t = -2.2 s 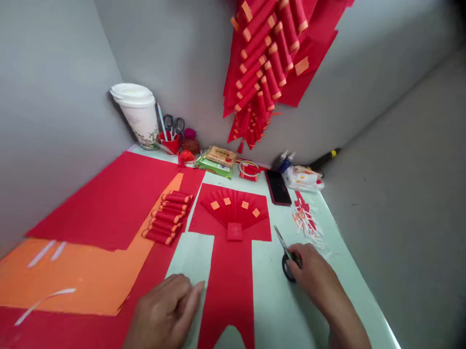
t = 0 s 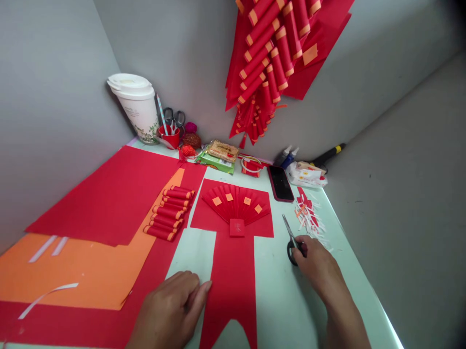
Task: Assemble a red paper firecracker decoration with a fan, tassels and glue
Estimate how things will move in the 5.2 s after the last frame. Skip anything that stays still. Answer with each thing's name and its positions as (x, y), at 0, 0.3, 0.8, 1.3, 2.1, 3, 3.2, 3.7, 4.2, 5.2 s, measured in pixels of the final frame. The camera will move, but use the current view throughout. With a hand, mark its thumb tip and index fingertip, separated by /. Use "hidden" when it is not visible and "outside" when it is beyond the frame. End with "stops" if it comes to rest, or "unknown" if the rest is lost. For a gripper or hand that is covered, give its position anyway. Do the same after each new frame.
red swallowtail paper banner: (232, 280) (232, 280) (232, 280) (232, 280) (232, 280) (233, 284) (233, 286) (234, 292) (235, 296) (240, 297)
left hand: (208, 284)/(191, 311) (216, 305)/(208, 305) outside/(221, 316) (211, 339)/(214, 318) (195, 308)/(199, 294) (195, 303)/(200, 292) (196, 304)/(201, 293) (200, 308)/(206, 299) (221, 305)/(218, 298) (228, 310)/(230, 306)
right hand: (298, 249)/(296, 242) (299, 250)/(296, 242) (300, 250)/(297, 243) (300, 250)/(297, 242) (298, 246)/(298, 240) (265, 259)/(257, 254) (265, 260)/(257, 254) (262, 260)/(255, 257) (261, 262)/(252, 259) (269, 265)/(261, 254)

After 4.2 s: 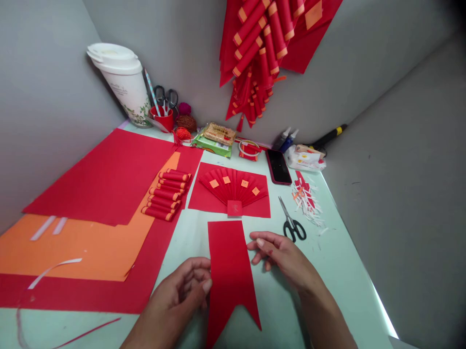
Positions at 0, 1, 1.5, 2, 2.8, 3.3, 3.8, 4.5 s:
red swallowtail paper banner: (230, 268) (234, 268) (236, 280) (226, 205) (183, 236) (179, 234) (171, 235) (165, 226)
black-handled scissors: (291, 222) (291, 222) (291, 222) (291, 222) (293, 225) (292, 225) (264, 254) (241, 262)
left hand: (216, 275)/(214, 270) (223, 279)/(225, 277) (221, 272)/(226, 275) unknown
right hand: (255, 238)/(248, 237) (263, 241)/(256, 232) (256, 244)/(253, 237) (267, 219)/(260, 203) (294, 234)/(294, 228) (303, 237)/(296, 223) (266, 266)/(255, 244) (248, 278)/(234, 257)

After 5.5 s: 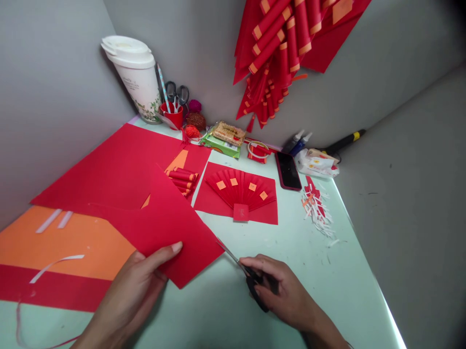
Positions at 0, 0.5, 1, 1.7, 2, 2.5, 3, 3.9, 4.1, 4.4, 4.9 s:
red swallowtail paper banner: (170, 226) (170, 227) (170, 226) (170, 228) (170, 228) (172, 229) (171, 229) (175, 232) (178, 235) stops
left hand: (187, 242)/(182, 223) (187, 242)/(183, 231) (185, 239)/(183, 231) (187, 243)/(183, 234) (187, 244)/(183, 229) (188, 245)/(185, 229) (188, 245)/(184, 228) (189, 241)/(187, 227) stops

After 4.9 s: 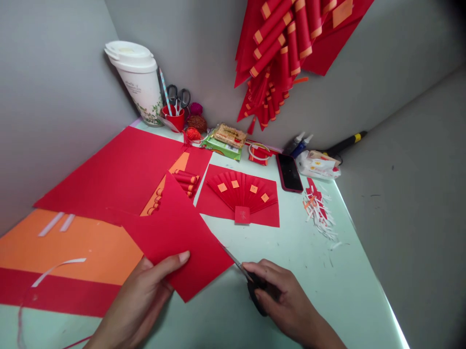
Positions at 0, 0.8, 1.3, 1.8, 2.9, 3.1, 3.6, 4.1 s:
left hand: (193, 249)/(191, 230) (197, 253)/(192, 234) (201, 257)/(195, 231) (200, 262)/(195, 233) (201, 262)/(195, 236) (201, 264)/(195, 236) (201, 263)/(195, 235) (198, 259)/(193, 237)

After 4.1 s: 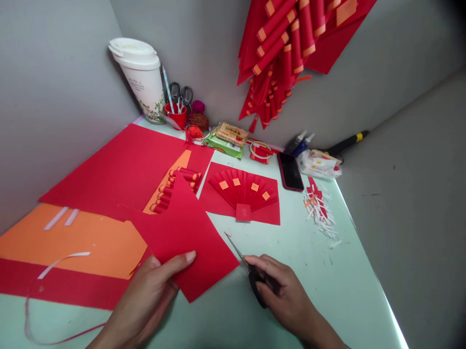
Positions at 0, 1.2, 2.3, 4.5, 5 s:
black-handled scissors: (250, 269) (255, 266) (267, 259) (283, 253) (273, 252)
left hand: (200, 253)/(194, 233) (198, 249)/(193, 229) (209, 261)/(209, 239) unknown
right hand: (256, 285)/(241, 261) (256, 281)/(246, 258) (256, 254)/(248, 248) (249, 236)/(246, 239) (272, 256)/(263, 247)

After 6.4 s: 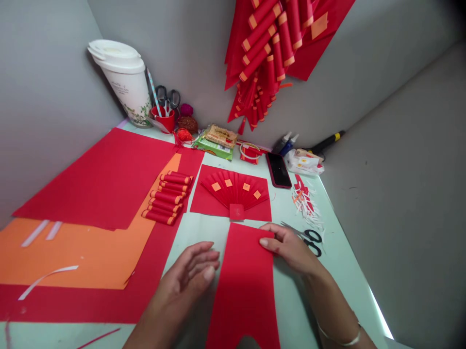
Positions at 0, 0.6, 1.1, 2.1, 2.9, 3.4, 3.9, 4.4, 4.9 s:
red swallowtail paper banner: (245, 286) (232, 266) (234, 262) stops
left hand: (210, 263)/(210, 248) (220, 277)/(220, 256) (225, 289)/(229, 264) (226, 289)/(234, 262) (224, 287)/(233, 261) (225, 287)/(234, 262) (226, 287)/(234, 263) (224, 288)/(233, 263) (223, 249)/(222, 223)
right hand: (260, 240)/(257, 237) (247, 232)/(249, 220) (255, 237)/(253, 224) (250, 240)/(252, 220) (250, 240)/(252, 222) (249, 241)/(250, 223) (248, 243)/(248, 227) stops

